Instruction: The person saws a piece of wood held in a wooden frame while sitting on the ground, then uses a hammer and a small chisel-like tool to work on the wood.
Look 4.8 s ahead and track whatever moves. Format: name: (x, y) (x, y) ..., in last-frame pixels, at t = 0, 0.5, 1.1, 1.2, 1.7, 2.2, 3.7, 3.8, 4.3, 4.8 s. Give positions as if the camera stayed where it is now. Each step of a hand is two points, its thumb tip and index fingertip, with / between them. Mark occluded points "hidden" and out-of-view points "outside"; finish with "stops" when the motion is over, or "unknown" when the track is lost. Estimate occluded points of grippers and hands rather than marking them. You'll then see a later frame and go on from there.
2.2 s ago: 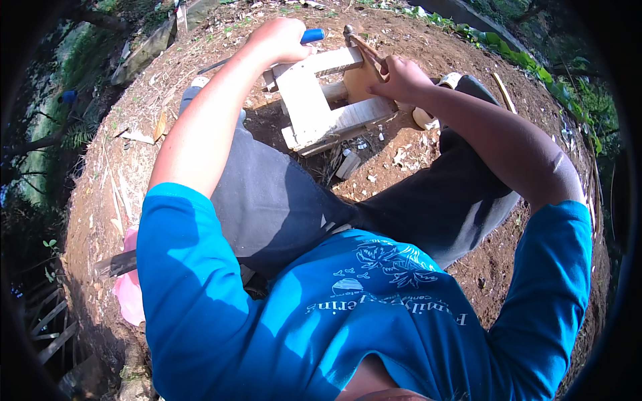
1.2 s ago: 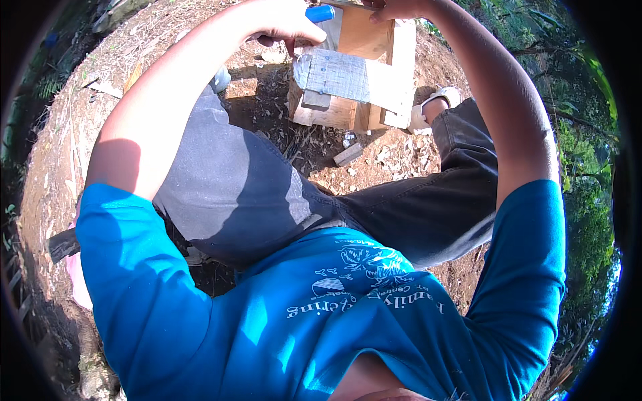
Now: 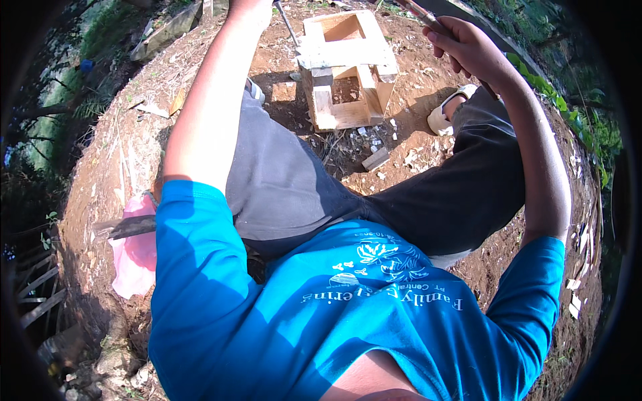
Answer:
wooden box frame: (347, 68) (347, 68) (347, 68) (347, 68) (347, 68) (347, 68) (384, 75) (390, 77) (372, 85) (346, 108)
wooden-handled hammer: (437, 27) (437, 20) (436, 25) (435, 25) (436, 26) (436, 26) (420, 40) (431, 36) (491, 83) (504, 99)
blue-handled chisel: (282, 12) (284, 12) (285, 10) (286, 10) (282, 14) (282, 16) (348, 48) (362, 46) (380, 42) (349, 70)
left hand: outside outside outside outside outside outside (364, 77)/(356, 26) (375, 79)/(366, 21) (373, 76)/(376, 36) (361, 88)/(355, 60)
right hand: (428, 34)/(427, 34) (437, 33)/(441, 43) (434, 37)/(432, 38) (433, 37)/(431, 39) (432, 35)/(440, 47) (431, 36)/(440, 48) (415, 43)/(418, 48) (420, 37)/(421, 41) (470, 22)/(467, 26) (483, 33)/(478, 37)

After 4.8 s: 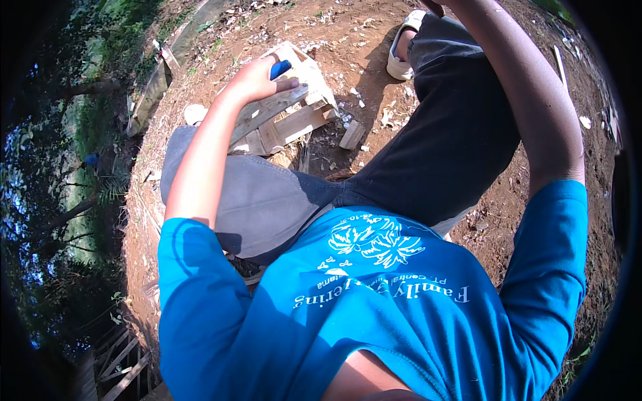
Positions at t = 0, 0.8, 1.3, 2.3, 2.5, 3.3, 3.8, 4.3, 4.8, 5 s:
wooden-handled hammer: (433, 8) outside outside outside outside (417, 11) outside outside outside outside
blue-handled chisel: (278, 70) (304, 50) (306, 49) outside outside (318, 54) (318, 57) (319, 55) (318, 57) (350, 7)
left hand: (295, 80)/(281, 57) outside/(314, 3) outside/(321, 3) outside outside outside outside/(354, 4) (369, 1)/outside outside (369, 1)/outside
right hand: outside outside outside outside outside (435, 15)/outside (454, 20)/outside (456, 14)/outside (448, 8)/outside (459, 6)/outside

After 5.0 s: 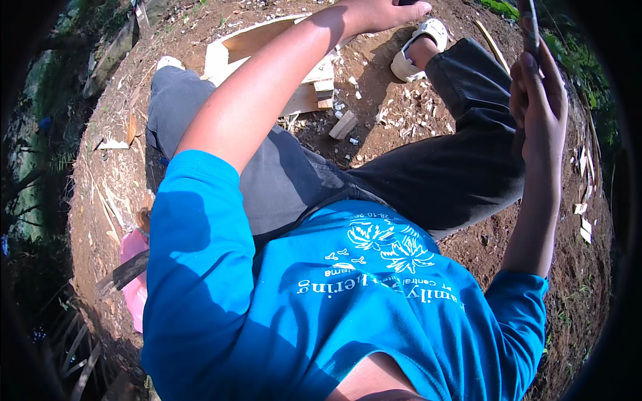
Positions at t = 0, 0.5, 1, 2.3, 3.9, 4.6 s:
wooden-handled hammer: (531, 42) (519, 44) (501, 42) (515, 35) (541, 41) (519, 30)
blue-handled chisel: (405, 3) (406, 3) outside (401, 0) (344, 44) (343, 44)
left hand: (431, 7)/(423, 1) (432, 10)/(423, 3) (423, 7)/(412, 1) (425, 11)/(414, 4) (412, 11)/(394, 7) (421, 15)/(412, 7)
right hand: (528, 62)/(526, 37) (524, 62)/(520, 38) (512, 61)/(509, 35) (519, 54)/(514, 29) (504, 53)/(499, 25) (523, 49)/(510, 38)

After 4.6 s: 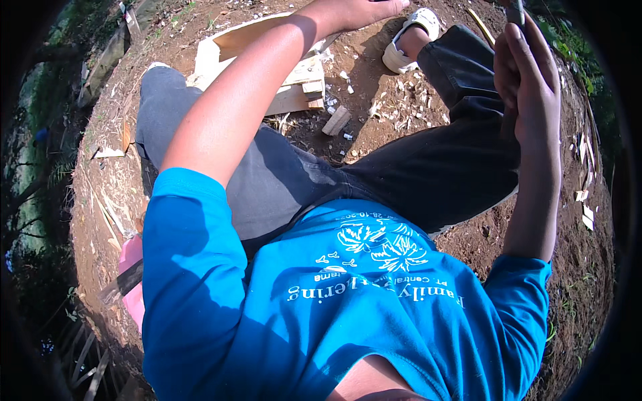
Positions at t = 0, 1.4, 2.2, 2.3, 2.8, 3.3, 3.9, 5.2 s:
wooden-handled hammer: (515, 16) (476, 106) (476, 109) (484, 119) (491, 127) (446, 99) (450, 67) (491, 27)
blue-handled chisel: (331, 39) (447, 47) (447, 48) (462, 55) (471, 49) (403, 10) (333, 21) (351, 5)
left hand: (411, 5)/outside outside outside outside outside (416, 33)/outside (331, 11)/outside (347, 14)/outside
right hand: (519, 36)/(505, 26) (446, 7)/outside (450, 4)/outside (455, 7)/outside (488, 38)/(469, 20) (391, 10)/outside (423, 2)/outside (484, 14)/outside

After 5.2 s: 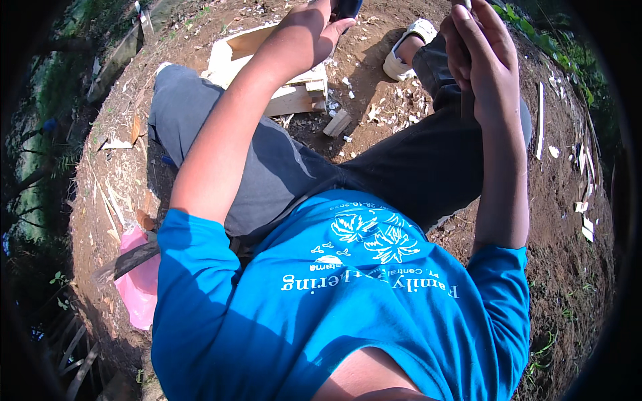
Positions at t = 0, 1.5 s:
wooden-handled hammer: (463, 20) (454, 53)
blue-handled chisel: (345, 12) (370, 21)
left hand: (341, 20)/outside (374, 34)/(379, 5)
right hand: (454, 8)/outside (479, 79)/(487, 43)

